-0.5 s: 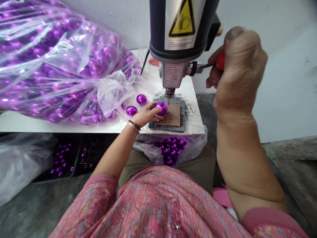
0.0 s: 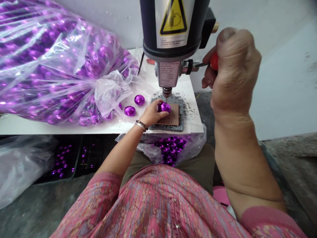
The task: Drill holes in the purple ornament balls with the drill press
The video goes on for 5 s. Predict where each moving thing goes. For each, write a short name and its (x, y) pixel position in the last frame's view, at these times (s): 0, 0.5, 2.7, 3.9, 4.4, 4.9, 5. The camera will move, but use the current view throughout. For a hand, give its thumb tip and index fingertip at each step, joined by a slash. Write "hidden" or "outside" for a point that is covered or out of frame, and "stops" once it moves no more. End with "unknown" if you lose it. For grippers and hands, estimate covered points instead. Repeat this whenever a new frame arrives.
drill press feed lever with red knob: (214, 61) (206, 79) (223, 11) (220, 10) stops
purple ornament ball: (140, 100) (140, 100) (144, 99) (158, 106) (163, 107) (166, 110) (166, 110)
left hand: (167, 113)/(165, 102) (169, 115)/(166, 103) (142, 99)/(142, 97) (163, 108)/(160, 103) (167, 113)/(163, 103) (168, 115)/(166, 102) (169, 114)/(165, 102)
right hand: (226, 28)/(216, 55) (205, 75)/(205, 84) outside/(218, 5) outside unknown

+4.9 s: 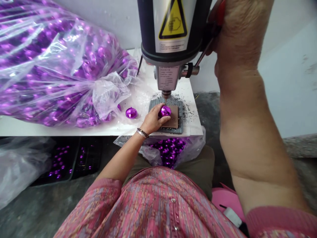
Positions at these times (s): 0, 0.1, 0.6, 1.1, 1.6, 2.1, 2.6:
drill press feed lever with red knob: (221, 13) (220, 13) (233, 60) (204, 83) (198, 91) (219, 45) (213, 37)

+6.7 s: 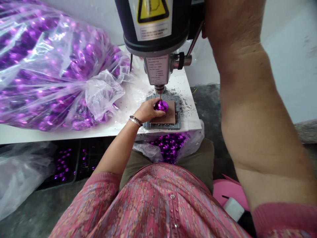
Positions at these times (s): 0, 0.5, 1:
drill press feed lever with red knob: hidden (204, 45) (205, 86)

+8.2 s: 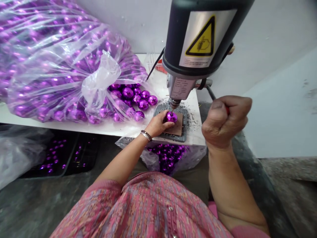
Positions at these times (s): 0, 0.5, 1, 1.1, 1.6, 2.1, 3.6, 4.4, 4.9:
drill press feed lever with red knob: (223, 107) (205, 115) (240, 56) (239, 56) (239, 61) (238, 64) (229, 105) (207, 114) (226, 84)
purple ornament ball: (171, 118) (172, 117) (170, 122) (172, 130) hidden hidden hidden hidden hidden
purple ornament ball: (139, 116) (139, 116) (139, 116) (139, 116) (140, 116) (151, 115) (171, 117) stops
left hand: (172, 123)/(171, 113) (172, 123)/(171, 112) (173, 129)/(171, 118) (174, 138)/(174, 123) (142, 113)/(139, 113) (151, 114)/(150, 109) (173, 124)/(172, 112) stops
right hand: (217, 105)/(211, 105) (193, 120)/(200, 108) (257, 23)/(244, 50) (258, 24)/(244, 49) (270, 14)/(248, 50) (266, 27)/(251, 54) (217, 95)/(217, 102) (203, 115)/(202, 111) (242, 70)/(222, 84)

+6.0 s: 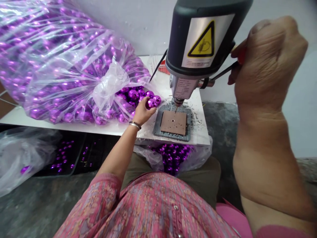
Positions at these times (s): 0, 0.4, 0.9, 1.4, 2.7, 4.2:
drill press feed lever with red knob: (242, 57) (241, 57) (240, 59) (240, 63) (233, 103) (242, 59)
purple ornament ball: (152, 103) (164, 118) (173, 117) (175, 117) (175, 118) (184, 155)
left hand: (154, 108)/(151, 99) (163, 116)/(165, 111) (172, 121)/(172, 114) (175, 122)/(176, 111) (177, 124)/(176, 115) (169, 122)/(169, 113)
right hand: (265, 17)/(247, 48) (267, 15)/(251, 44) (264, 19)/(254, 48) (269, 25)/(254, 51) (223, 95)/(222, 100) (259, 23)/(244, 57)

